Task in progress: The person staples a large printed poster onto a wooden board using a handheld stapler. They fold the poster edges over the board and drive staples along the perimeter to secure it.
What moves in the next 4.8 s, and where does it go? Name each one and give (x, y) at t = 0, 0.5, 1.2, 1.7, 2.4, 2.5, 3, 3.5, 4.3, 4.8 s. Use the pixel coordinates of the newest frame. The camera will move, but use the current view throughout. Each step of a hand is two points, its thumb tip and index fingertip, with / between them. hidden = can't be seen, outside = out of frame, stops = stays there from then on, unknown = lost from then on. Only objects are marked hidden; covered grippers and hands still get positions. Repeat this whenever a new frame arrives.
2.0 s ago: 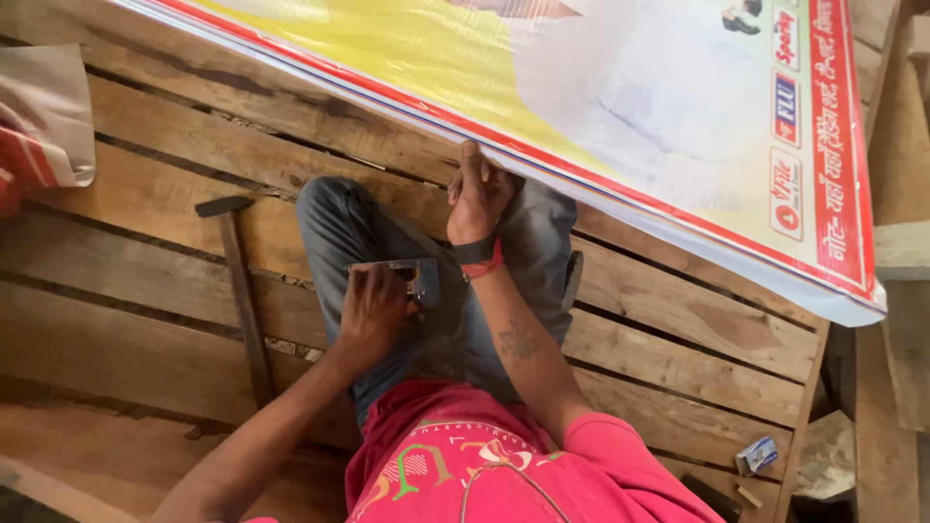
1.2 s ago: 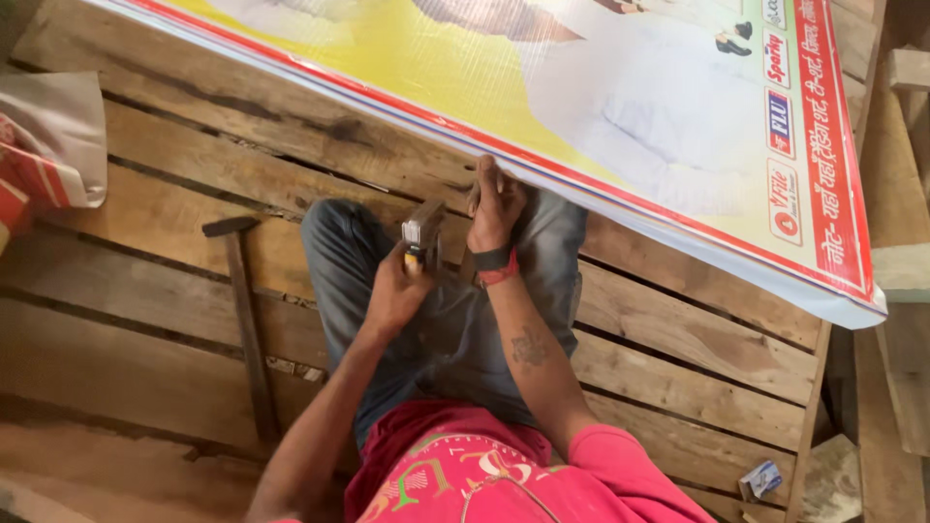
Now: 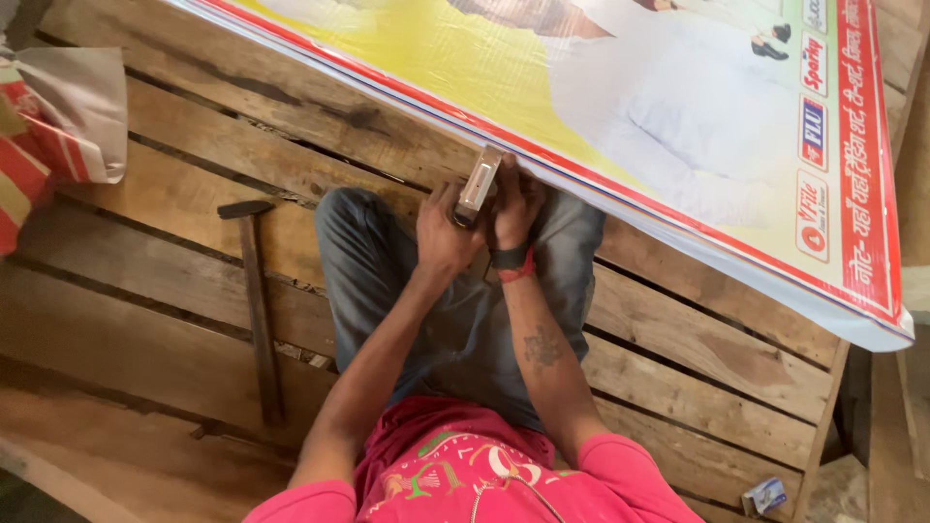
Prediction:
board covered with printed poster: (639, 96) (640, 83) (641, 81) (643, 77) (644, 82) (645, 79) (642, 69) (619, 110) (622, 53) (567, 24)
metal staple gun: (478, 189) (449, 204) (404, 145) (408, 143) (414, 146) (415, 144) (416, 210) (400, 272) (381, 266) (381, 266)
left hand: (488, 208)/(470, 196) (463, 229)/(458, 214) (398, 193)/(399, 163) (414, 189)/(402, 153) (435, 158)/(422, 144) (436, 153)/(426, 143) (428, 241)/(415, 227) (399, 281)/(387, 250) (494, 127)/(483, 113) (361, 21)/(371, 25)
right hand: (510, 160)/(499, 166) (513, 152)/(513, 143) (443, 111)/(451, 102) (445, 111)/(452, 100) (447, 107)/(449, 106) (449, 107)/(451, 102) (543, 195)/(532, 166) (763, 292)/(738, 273) (781, 267)/(763, 249) (644, 220)/(645, 195)

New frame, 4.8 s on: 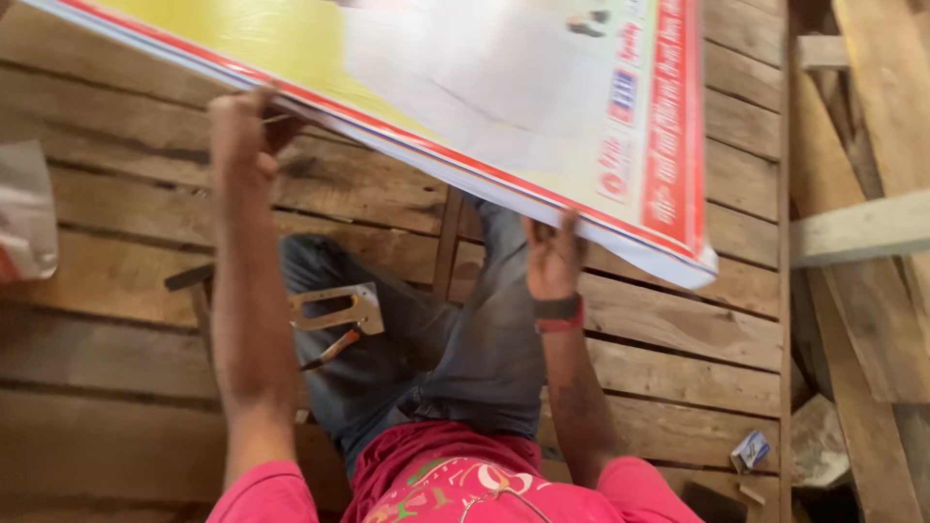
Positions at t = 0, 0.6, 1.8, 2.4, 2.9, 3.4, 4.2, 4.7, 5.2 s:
board covered with printed poster: (458, 58) (433, 73) (474, 89) (474, 89) (502, 127) (484, 122) (487, 112) stops
left hand: (270, 83)/(281, 86) (347, 168)/(346, 152) (442, 233)/(442, 221) (491, 245)/(491, 237) (487, 258)/(488, 248) (537, 215)/(537, 213) (504, 200)/(482, 191) (503, 194)/(494, 188) (503, 188)/(498, 185)
right hand: (573, 219)/(570, 196) (541, 221)/(539, 207) (536, 226)/(523, 223) (659, 273)/(732, 249) (685, 264)/(691, 255) (689, 256)/(688, 266) (541, 209)/(553, 190) (537, 200)/(551, 184) (527, 190)/(534, 183)

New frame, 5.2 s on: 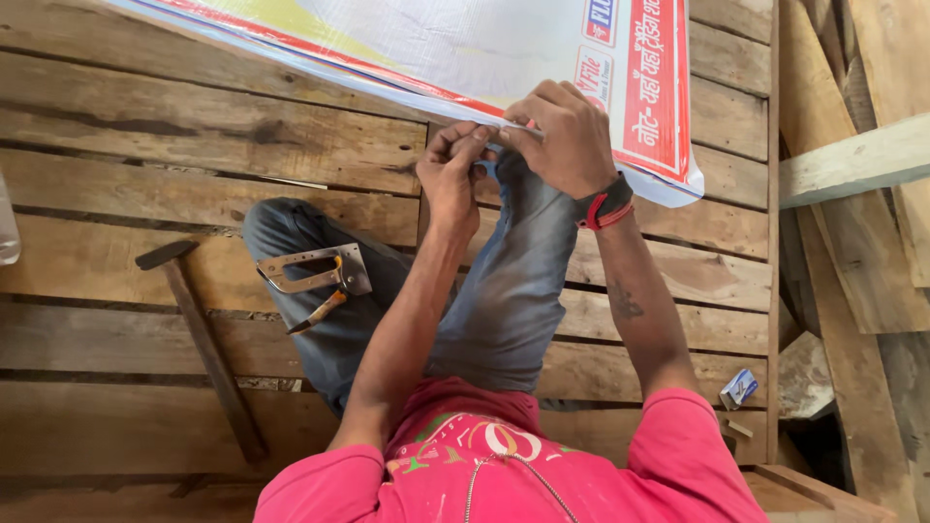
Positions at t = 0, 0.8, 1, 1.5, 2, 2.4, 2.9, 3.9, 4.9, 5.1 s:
board covered with printed poster: (462, 44) (446, 27) (446, 23) (451, 35) (457, 42) (461, 49) (464, 48) (453, 41) stops
metal staple gun: (320, 275) (320, 275) (320, 275) (320, 275) (320, 275) (320, 275) (320, 275) (390, 236) (448, 164) (447, 165)
left hand: (482, 133)/(476, 131) (473, 121)/(472, 115) (469, 134)/(474, 118) (462, 153)/(473, 126) (464, 144)/(479, 124) (462, 152)/(474, 133) (445, 180)/(455, 152) (383, 273)/(384, 259) (441, 223)/(430, 165) (451, 217)/(432, 176)
right hand: (506, 131)/(513, 123) (511, 129)/(513, 124) (508, 132)/(509, 126) (517, 149)/(503, 131) (509, 155)/(505, 140) (480, 161)/(472, 140) (489, 134)/(480, 134) (473, 137)/(466, 125) (474, 139)/(463, 134) (474, 136)/(461, 137)

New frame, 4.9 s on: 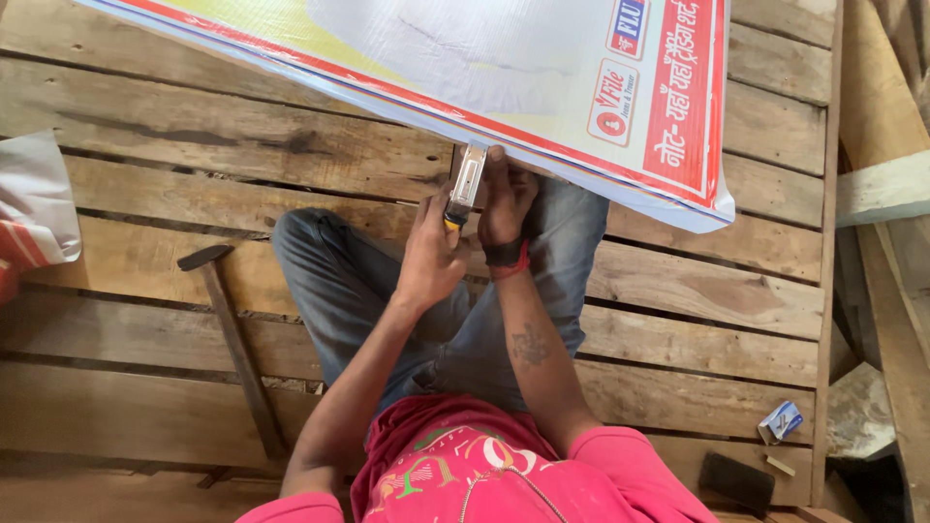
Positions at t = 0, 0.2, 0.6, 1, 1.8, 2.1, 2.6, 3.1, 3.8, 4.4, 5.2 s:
board covered with printed poster: (480, 55) (478, 60) (475, 60) (477, 58) (417, 34) (405, 36) (388, 32) (393, 38) (425, 40) (427, 50) (427, 50)
metal staple gun: (465, 186) (465, 185) (466, 183) (448, 209) (378, 229) (367, 169) (383, 149) (386, 150) (394, 146) (359, 228) (395, 243)
left hand: (462, 240)/(453, 181) (472, 233)/(454, 192) (482, 195)/(466, 188) (459, 237)/(458, 224) (406, 259)/(404, 240) (389, 220)/(382, 196) (395, 198)/(392, 170) (409, 184)/(404, 168) (421, 164)/(404, 158) (385, 267)/(388, 243) (432, 252)/(430, 246)
right hand: (498, 156)/(488, 150) (499, 152)/(486, 153) (501, 151)/(484, 152) (503, 152)/(497, 152) (430, 105)/(433, 112) (430, 111)/(430, 101) (428, 115)/(418, 119) (429, 114)/(423, 122) (432, 111)/(423, 119) (419, 141)/(417, 130) (417, 150)/(376, 193)

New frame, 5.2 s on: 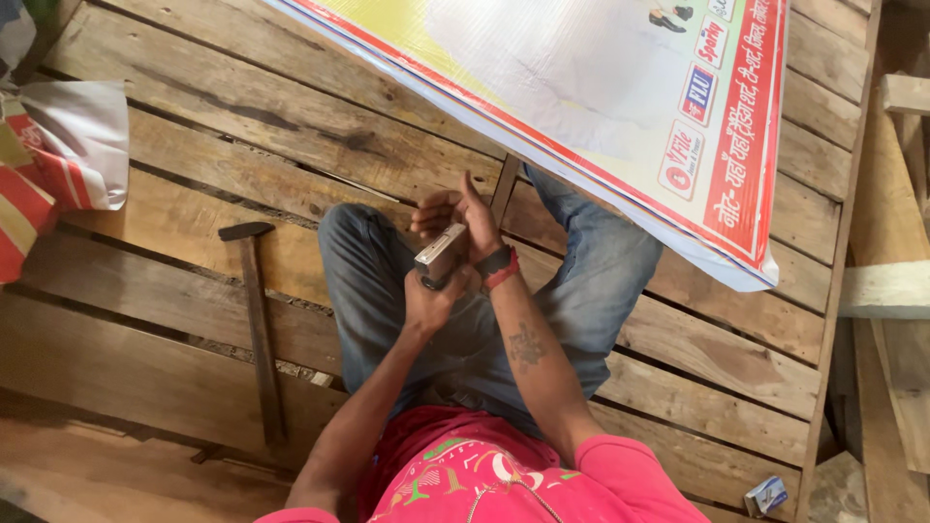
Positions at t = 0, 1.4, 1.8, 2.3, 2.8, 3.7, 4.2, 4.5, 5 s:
board covered with printed poster: (581, 61) (581, 61) (581, 61) (581, 61) (581, 61) (581, 61) (556, 31) (551, 37) (557, 49)
metal staple gun: (442, 254) (429, 327) (441, 337) (460, 288) (456, 278) (453, 256) (429, 255) (432, 265) (432, 212)
left hand: (466, 269)/(463, 263) (418, 355)/(442, 323) (425, 360)/(456, 323) (455, 291)/(461, 274) (454, 282)/(463, 274) (464, 310)/(469, 264) (438, 298)/(445, 277) (442, 305)/(450, 281) (443, 258)/(439, 225)
right hand: (471, 170)/(423, 203) (432, 335)/(415, 290) (437, 357)/(427, 300) (493, 248)/(451, 214) (506, 227)/(475, 204) (462, 244)/(462, 185) (503, 140)/(488, 135) (487, 119)/(489, 124) (488, 124)/(484, 123)

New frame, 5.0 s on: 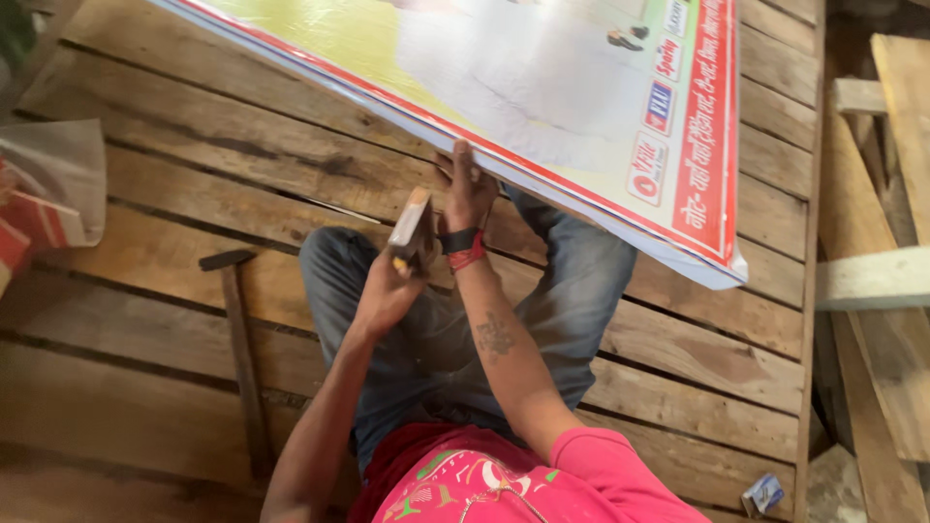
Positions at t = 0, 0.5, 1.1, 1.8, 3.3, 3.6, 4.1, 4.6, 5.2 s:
board covered with printed poster: (516, 70) (529, 78) (515, 62) (513, 62) (511, 61) (509, 65) (566, 39) (601, 31) (594, 30)
metal staple gun: (413, 231) (432, 186) (434, 182) (433, 181) (377, 329) stops
hammer with wooden handle: (244, 356) (244, 356) (244, 356) (244, 356) (244, 356) (246, 350) (327, 238) (421, 114) (425, 132)
left hand: (424, 275)/(419, 243) (424, 237)/(425, 199) (429, 226)/(429, 195) (452, 194)/(440, 186) (287, 275)/(254, 261) (259, 312)/(221, 320) (335, 249)/(322, 224) (418, 140)/(407, 124) (421, 161)/(408, 142)
right hand: (461, 143)/(458, 143) (467, 155)/(454, 155) (468, 154)/(454, 154) (466, 148)/(455, 159) (449, 142)/(454, 144) (472, 152)/(472, 155) (522, 123)/(509, 138) (536, 105)/(524, 142) (530, 104)/(505, 102)

